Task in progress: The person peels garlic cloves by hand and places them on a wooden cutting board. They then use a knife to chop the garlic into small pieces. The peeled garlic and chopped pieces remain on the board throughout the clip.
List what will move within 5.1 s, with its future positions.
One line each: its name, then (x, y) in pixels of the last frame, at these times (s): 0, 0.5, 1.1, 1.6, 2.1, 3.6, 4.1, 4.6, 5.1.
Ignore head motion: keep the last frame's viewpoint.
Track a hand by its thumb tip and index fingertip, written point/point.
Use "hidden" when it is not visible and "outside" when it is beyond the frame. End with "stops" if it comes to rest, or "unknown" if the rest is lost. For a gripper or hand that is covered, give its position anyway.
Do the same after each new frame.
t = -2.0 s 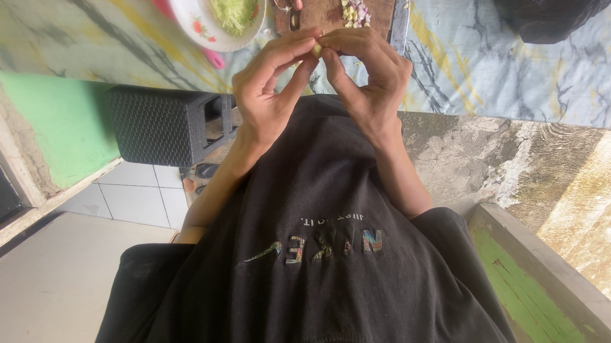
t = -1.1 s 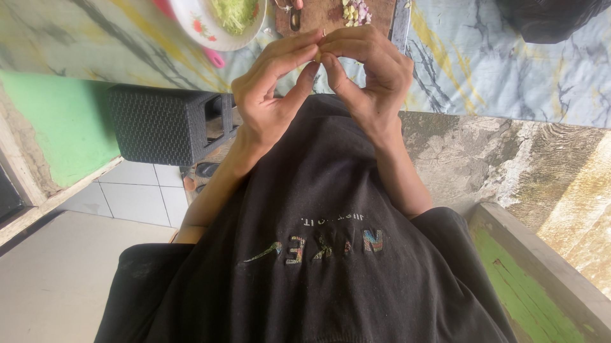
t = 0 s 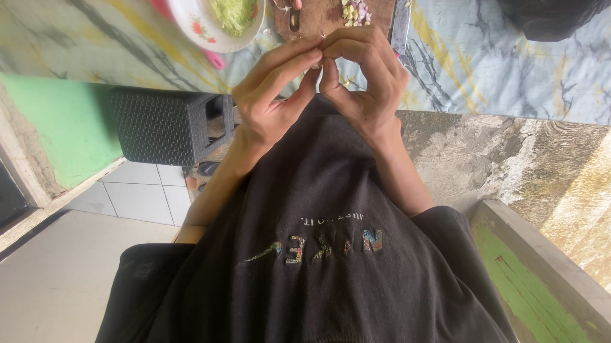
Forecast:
garlic clove: (317, 63) (299, 65) (304, 56) (310, 63) (313, 67) (315, 48) (317, 50) stops
left hand: (317, 68)/(314, 52) (295, 69)/(290, 54) (298, 65)/(293, 45) (307, 72)/(300, 58) (308, 75)/(302, 59) (309, 63)/(306, 27) (317, 68)/(315, 38) (324, 72)/(322, 47) (314, 69)/(311, 41)
right hand: (322, 56)/(333, 50) (351, 46)/(353, 40) (318, 60)/(320, 51) (322, 64)/(327, 59) (325, 68)/(331, 63) (334, 45)/(336, 40) (323, 55)/(332, 42) (324, 63)/(334, 49) (327, 68)/(334, 59)

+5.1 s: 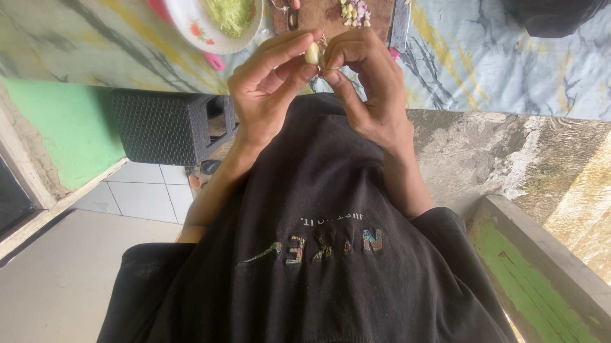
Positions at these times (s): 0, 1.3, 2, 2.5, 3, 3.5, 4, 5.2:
garlic clove: (312, 53) (320, 56) (309, 52) (317, 58) (324, 65) (320, 58) (322, 60) (319, 55)
left hand: (311, 70)/(307, 42) (319, 74)/(315, 43) (311, 68)/(301, 34) (320, 76)/(311, 45) (324, 79)/(316, 55) (321, 74)/(313, 50) (327, 74)/(311, 43) (323, 67)/(308, 37)
right hand: (324, 69)/(330, 60) (326, 63)/(335, 49) (334, 67)/(335, 60) (328, 64)/(334, 51) (335, 66)/(339, 56) (333, 65)/(336, 53) (333, 59)/(338, 51) (341, 44)/(341, 34)

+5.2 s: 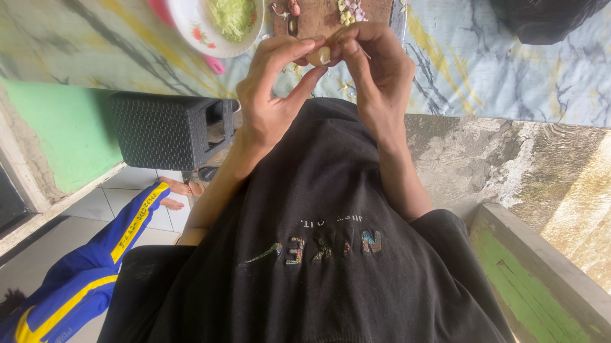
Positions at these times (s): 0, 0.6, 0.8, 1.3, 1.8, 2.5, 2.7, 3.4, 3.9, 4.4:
garlic clove: (320, 56) (313, 46) (308, 37) (302, 43) (314, 41) (329, 39) (326, 34) (303, 32) (308, 24) (306, 59)
left hand: (324, 69)/(310, 38) (314, 59)/(306, 32) (302, 52)/(301, 29) (292, 44)/(297, 33) (288, 43)/(295, 41) (283, 50)/(285, 51) (299, 50)/(300, 48) (302, 36)/(305, 22) (312, 27)/(313, 15) (309, 62)/(312, 54)
right hand: (342, 46)/(341, 36) (344, 42)/(344, 30) (332, 42)/(325, 38) (325, 48)/(319, 49) (335, 26)/(333, 22) (327, 44)/(331, 32) (325, 44)/(323, 26) (357, 42)/(355, 52) (373, 65)/(393, 56) (398, 62)/(405, 59)

